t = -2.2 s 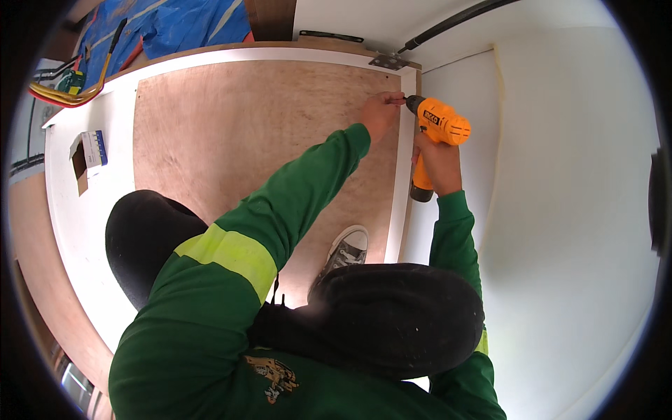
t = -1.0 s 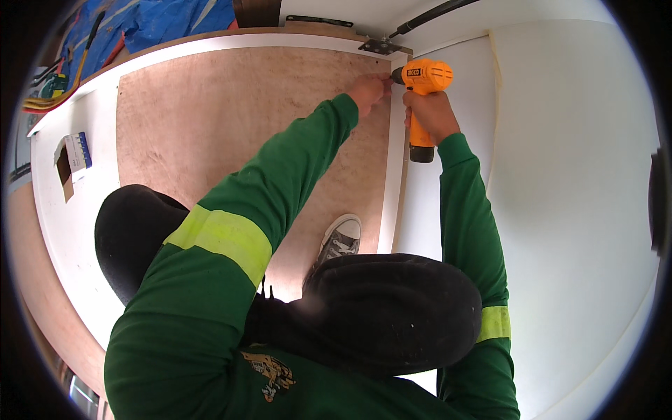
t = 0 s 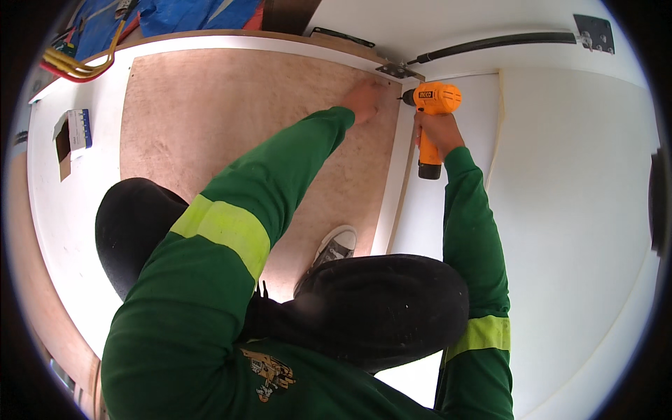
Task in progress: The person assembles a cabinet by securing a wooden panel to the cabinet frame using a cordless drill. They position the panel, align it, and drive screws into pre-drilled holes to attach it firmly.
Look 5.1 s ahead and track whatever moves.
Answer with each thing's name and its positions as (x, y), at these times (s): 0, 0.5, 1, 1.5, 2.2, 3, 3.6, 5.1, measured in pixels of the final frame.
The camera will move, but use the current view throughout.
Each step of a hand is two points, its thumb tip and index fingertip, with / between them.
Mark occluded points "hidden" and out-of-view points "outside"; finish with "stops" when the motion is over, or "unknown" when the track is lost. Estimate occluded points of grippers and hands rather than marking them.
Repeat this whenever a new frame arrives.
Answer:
orange cordless drill: (434, 102) (432, 101) (430, 101) (429, 101) (427, 100) (422, 99) (440, 123) (283, 195)
left hand: (379, 110)/(385, 89) (337, 26)/(324, 22) (322, 52)/(303, 39) (323, 52)/(303, 38) (320, 48)/(304, 42) (283, 64)/(296, 35) (139, 227)/(130, 208) (94, 269)/(92, 278)
right hand: (417, 120)/(417, 118) (415, 120)/(416, 119) (412, 119)/(413, 117) (412, 119)/(413, 117) (411, 118)/(412, 117) (416, 118)/(419, 120) (423, 140)/(424, 135) (293, 222)/(303, 211)

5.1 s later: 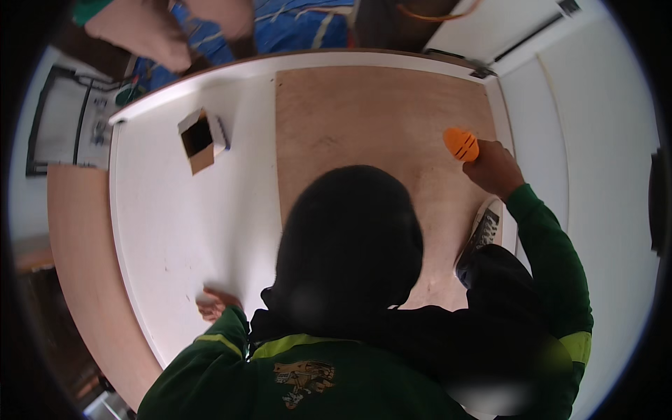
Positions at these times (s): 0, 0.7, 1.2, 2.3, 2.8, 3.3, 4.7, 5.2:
orange cordless drill: (461, 146) (521, 199) (543, 204) (490, 158) (477, 99) (455, 93) (433, 62) (433, 57)
left hand: (205, 289)/(198, 301) (194, 254)/(181, 261) (205, 124)/(203, 125) (370, 79)/(374, 79) (402, 73)/(406, 77) (402, 76)/(406, 79) (412, 83)/(410, 77) (412, 82)/(409, 77)
right hand: (474, 161)/(476, 155) (524, 221)/(525, 219) (542, 227)/(544, 218) (495, 179)/(491, 170) (462, 116)/(461, 109) (441, 107)/(441, 105) (428, 77)/(429, 77) (428, 76)/(428, 76)

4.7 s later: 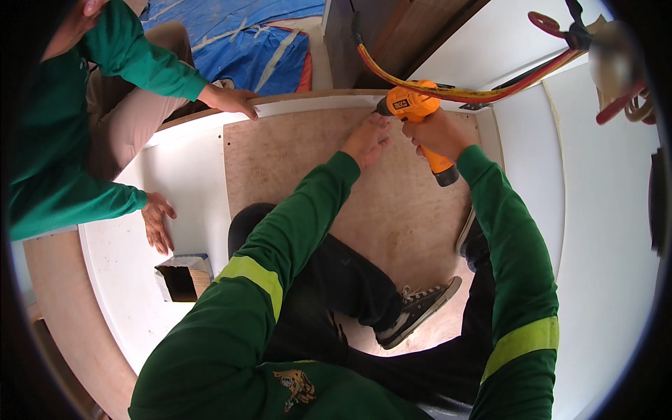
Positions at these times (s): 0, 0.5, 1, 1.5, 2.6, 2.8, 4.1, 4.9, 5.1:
orange cordless drill: (414, 105) (414, 101) (408, 86) (410, 92) (406, 91) (404, 92) (489, 151) (564, 311) (565, 312)
left hand: (387, 123)/(384, 113) (386, 121)/(384, 113) (401, 153)/(402, 154) (403, 177)/(400, 176) (393, 186)/(398, 183) (390, 186)/(395, 182) (387, 180)/(391, 178) (190, 310)/(188, 308) (198, 316)/(198, 312)
right hand: (407, 128)/(408, 124) (406, 128)/(407, 124) (402, 119)/(401, 115) (405, 123)/(405, 121) (402, 121)/(403, 119) (400, 121)/(402, 120) (483, 175)/(483, 168) (548, 319)/(555, 306) (549, 323)/(556, 310)

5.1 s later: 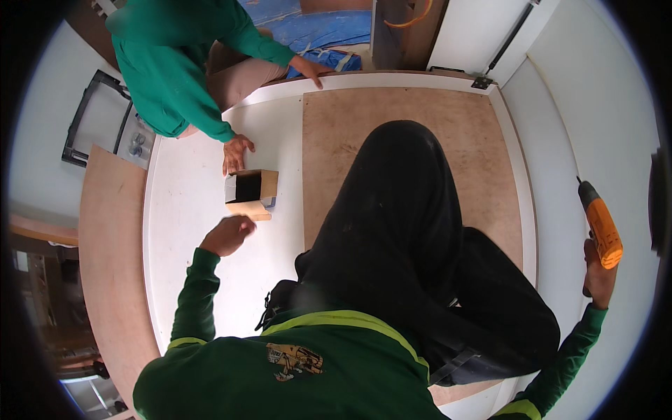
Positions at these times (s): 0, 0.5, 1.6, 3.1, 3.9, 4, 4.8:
orange cordless drill: (601, 228) (558, 233) (543, 243) (506, 325) (509, 321) stops
left hand: (247, 226)/(248, 228) (248, 188)/(252, 181) (338, 88)/(332, 86) (488, 212)/(488, 206) (478, 159)/(484, 157) (481, 158)/(489, 156) (491, 170)/(492, 170)
right hand: (588, 244)/(591, 232) (551, 248)/(563, 241) (540, 253)/(547, 249) (496, 321)/(495, 319) (496, 317)/(499, 313) stops

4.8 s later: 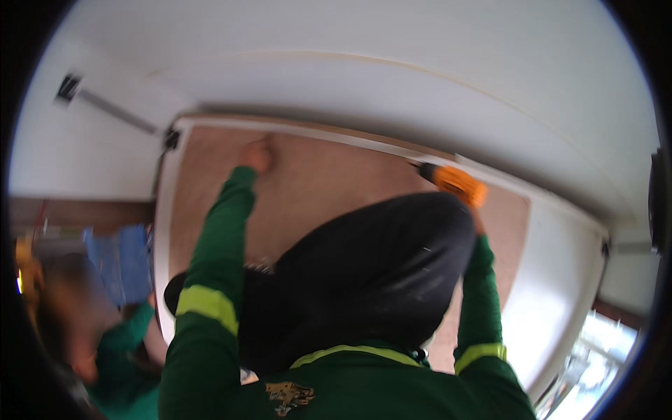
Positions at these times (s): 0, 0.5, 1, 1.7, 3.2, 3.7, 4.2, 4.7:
orange cordless drill: (456, 184) (460, 171) (353, 94) (284, 110) (262, 112) (269, 110) stops
small dark screw: hidden (271, 143) (271, 138) (282, 129) (282, 129) (283, 127) (268, 136) (270, 136)
left hand: (268, 147)/(271, 141) (268, 147)/(272, 137) (275, 139)/(273, 136) (277, 133)/(278, 132) (281, 135)/(277, 132) (279, 132)/(279, 129) (269, 130)/(271, 127) (247, 130)/(254, 131)
right hand: (440, 208)/(441, 193) (449, 192)/(449, 179) (357, 134)/(351, 121) (290, 134)/(295, 130) (274, 133)/(282, 128) stops

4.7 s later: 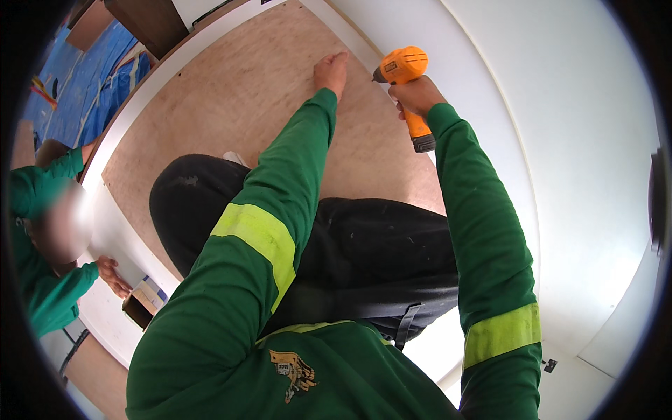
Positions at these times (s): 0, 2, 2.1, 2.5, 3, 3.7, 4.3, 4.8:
orange cordless drill: (404, 68) (499, 145) (505, 156) (515, 237) (509, 250) (511, 262) (501, 304) (484, 258)
small dark screw: hidden hidden hidden hidden hidden (410, 159) (437, 192) (442, 194)
left hand: (346, 53)/(347, 60) (383, 98)/(381, 95) (393, 109)/(392, 106) (387, 148)/(391, 133) (348, 86)/(350, 71) (411, 165)/(414, 160) (438, 196)/(438, 193) (442, 197)/(442, 192)
right hand: (393, 93)/(396, 95) (481, 161)/(480, 148) (491, 174)/(490, 161) (501, 245)/(506, 232) (493, 255)/(499, 244) (496, 266)/(505, 256) (487, 300)/(492, 294) (471, 264)/(473, 253)

